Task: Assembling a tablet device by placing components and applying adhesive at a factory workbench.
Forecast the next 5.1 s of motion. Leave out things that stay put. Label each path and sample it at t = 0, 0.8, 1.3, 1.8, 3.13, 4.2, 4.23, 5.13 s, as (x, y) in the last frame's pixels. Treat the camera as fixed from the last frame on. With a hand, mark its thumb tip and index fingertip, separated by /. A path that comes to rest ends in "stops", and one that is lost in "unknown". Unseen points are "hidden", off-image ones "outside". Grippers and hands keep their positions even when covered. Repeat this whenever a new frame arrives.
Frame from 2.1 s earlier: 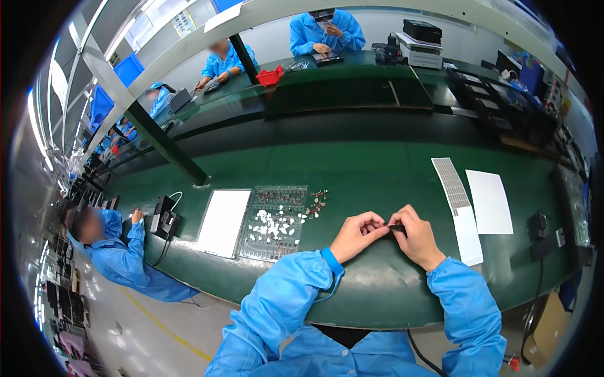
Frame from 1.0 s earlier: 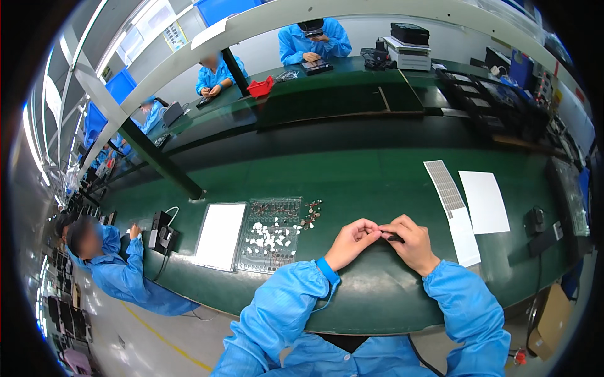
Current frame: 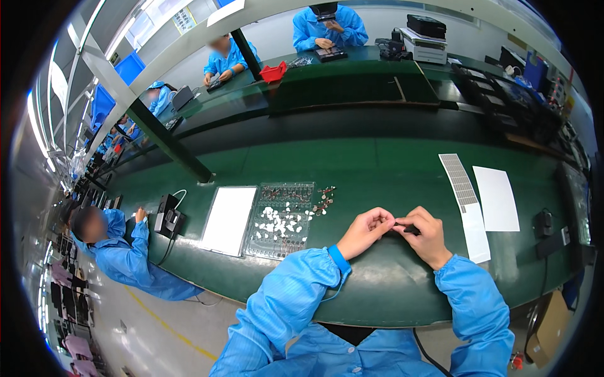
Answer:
black tweezers: (409, 228) (403, 223) (402, 227) (404, 230) (403, 224) (389, 213) (388, 213) (401, 222)
small round black component: hidden hidden hidden hidden hidden (361, 185) (361, 184) (385, 193)
left hand: (391, 221)/(391, 223) (386, 214)/(386, 214) (389, 214)/(385, 216) (390, 217)/(386, 218) (392, 226)/(391, 213) (371, 204)/(359, 186) (370, 204)/(359, 186) (390, 225)/(382, 194)

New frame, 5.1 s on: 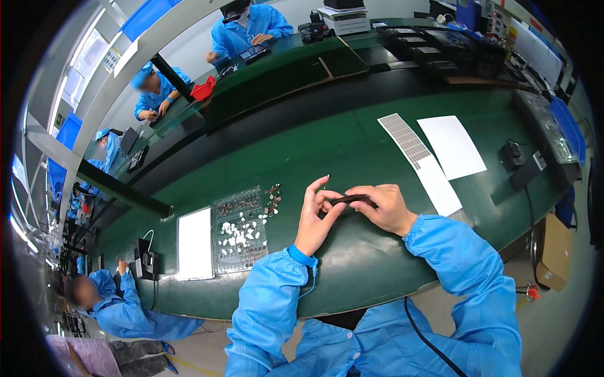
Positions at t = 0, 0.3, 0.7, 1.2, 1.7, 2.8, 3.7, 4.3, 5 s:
black tweezers: (352, 199) (338, 186) (349, 194) (361, 188) (357, 186) (359, 190) (358, 186) (334, 196) (337, 195)
small round black component: (328, 175) (312, 173) (329, 179) (341, 180) (337, 178) (341, 181) (336, 180) (309, 176) (307, 172)
left hand: (342, 204)/(326, 177) (331, 196)/(313, 174) (338, 201)/(328, 180) (346, 199)/(340, 181) (342, 196)/(335, 180) (346, 200)/(339, 182) (340, 198)/(333, 181) (320, 188)/(309, 176) (335, 197)/(307, 172)
right hand: (350, 205)/(348, 191) (355, 194)/(358, 157) (357, 194)/(348, 176) (364, 189)/(355, 174) (362, 190)/(352, 162) (368, 187)/(360, 151) (373, 178)/(361, 162) (349, 206)/(341, 191) (351, 202)/(344, 190)

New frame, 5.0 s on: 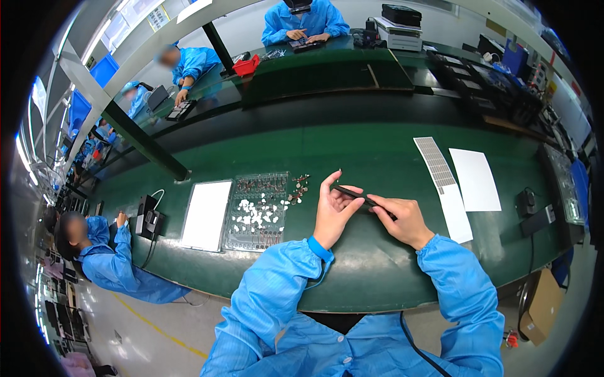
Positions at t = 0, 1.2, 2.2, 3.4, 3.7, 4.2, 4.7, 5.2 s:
black tweezers: (363, 199) (374, 200) (351, 137) (308, 99) (326, 112) (363, 143) (410, 189) (410, 203)
open tablet chassis: hidden hidden (273, 85) (286, 84) (337, 73) (384, 241) (372, 244) (378, 252)
small round black component: (340, 170) (367, 181) hidden hidden (356, 184) (345, 185) (327, 211) (385, 204)
left hand: (361, 201)/(339, 170) (370, 210)/(363, 183) (377, 249)/(375, 247) (371, 232)/(371, 218) (359, 208)/(354, 189) (365, 221)/(344, 187) (353, 241)/(326, 210) (377, 213)/(380, 206)
right hand: (375, 209)/(371, 196) (370, 219)/(367, 214) (337, 135)/(335, 127) (310, 94)/(299, 86) (351, 63)/(342, 50) (425, 187)/(421, 177) (403, 182)/(401, 176) (390, 210)/(393, 196)

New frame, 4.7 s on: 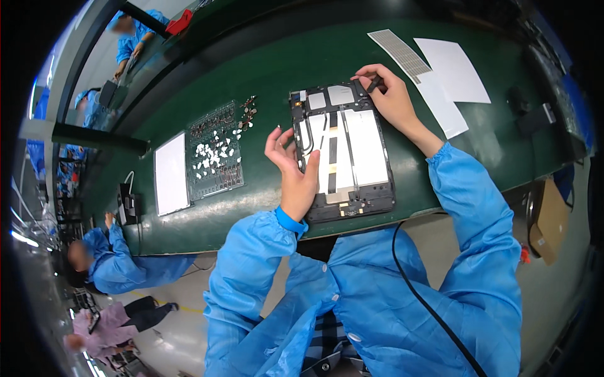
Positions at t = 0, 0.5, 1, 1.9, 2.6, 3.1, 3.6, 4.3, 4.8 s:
black tweezers: (375, 84) (373, 95) (381, 93) (370, 95) (369, 96) (414, 66) (436, 61) (452, 47) (419, 64)
long sheet of adhesive strips: (424, 78) (424, 78) (424, 78) (424, 78) (424, 78) (424, 78) (424, 78) (417, 85) (404, 95)
small round black component: (279, 126) (342, 102) (352, 91) hidden hidden hidden hidden hidden hidden
left hand: (319, 152)/(278, 125) (333, 113)/(337, 105) (349, 96)/(347, 89) (355, 113)/(349, 109) (354, 111)/(347, 108) (348, 108)/(339, 102) (346, 105)/(340, 103) (410, 98)/(397, 71) (392, 105)/(386, 81)
right hand: (364, 77)/(360, 72) (350, 108)/(349, 91) (360, 99)/(358, 90) (356, 104)/(365, 95) (355, 103)/(362, 94) (396, 72)/(398, 62) (423, 71)/(421, 58) (442, 44)/(431, 40) (408, 66)/(402, 65)

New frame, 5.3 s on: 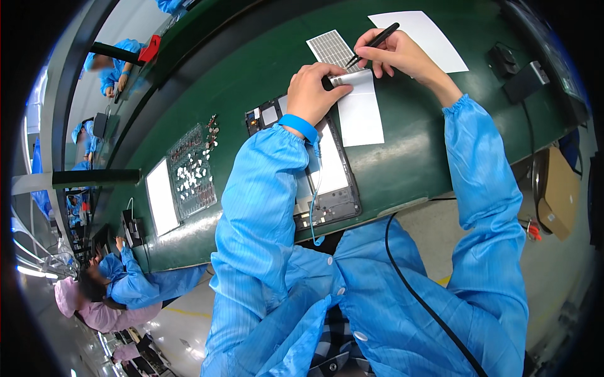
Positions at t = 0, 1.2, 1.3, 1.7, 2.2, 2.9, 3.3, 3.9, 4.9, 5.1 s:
black tweezers: (374, 43) (382, 36) (380, 30) (314, 63) (288, 78) (287, 79) (304, 48) (369, 74) (375, 57) (326, 61)
long sheet of adhesive strips: (352, 83) (355, 91) (354, 95) (350, 105) stops
small gray adhesive strip: hidden (352, 57) (348, 48) (293, 87) (274, 111) hidden hidden hidden hidden hidden
small gray adhesive strip: hidden hidden hidden hidden hidden hidden hidden hidden (347, 72) (307, 86)
left hand: (348, 88)/(340, 74) (364, 103)/(348, 79) (362, 109)/(345, 77) (275, 132)/(256, 100) (273, 133)/(255, 105) (272, 134)/(266, 116) (268, 128)/(269, 119) (344, 119)/(351, 111) (341, 113)/(343, 106) (281, 101)/(284, 97)
right hand: (358, 50)/(356, 50) (369, 41)/(363, 42) (370, 31)/(361, 35) (306, 59)/(311, 62) (272, 82)/(286, 84) (272, 85)/(281, 85) (290, 55)/(293, 53) (360, 71)/(363, 75) (363, 49)/(363, 56) (318, 53)/(325, 60)

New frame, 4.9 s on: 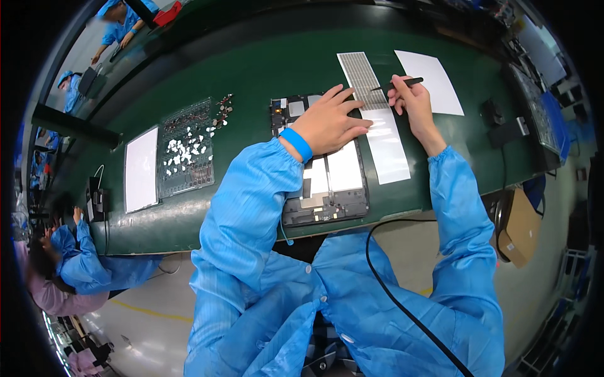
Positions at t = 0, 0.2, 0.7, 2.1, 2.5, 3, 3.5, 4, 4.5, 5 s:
black tweezers: (398, 85) (356, 75) (353, 79) hidden hidden hidden (400, 61) (323, 91) stops
open tablet chassis: (321, 162) (321, 162) (321, 162) (315, 150) (305, 36) (259, 37) (223, 45) stops
long sheet of adhesive strips: (377, 113) (377, 113) (377, 113) (377, 113) (377, 113) (377, 113) (400, 99) (395, 91) stops
small gray adhesive strip: (370, 90) (331, 93) (328, 99) hidden hidden hidden hidden hidden hidden hidden
left hand: (364, 123)/(363, 118) (316, 98)/(318, 95) (316, 103)/(322, 98) (298, 100)/(271, 83) (292, 88)/(278, 77) (326, 97)/(327, 88) (320, 114)/(329, 113) (241, 106)/(235, 101) (221, 117)/(217, 113) (221, 110)/(217, 108)
right hand: (392, 75)/(387, 81) (353, 67)/(354, 74) (345, 71)/(347, 83) (385, 128)/(396, 124) (345, 21)/(348, 19) (347, 30)/(344, 24) (389, 62)/(385, 56) (314, 95)/(309, 85) (310, 101)/(306, 91) (311, 102)/(308, 94)

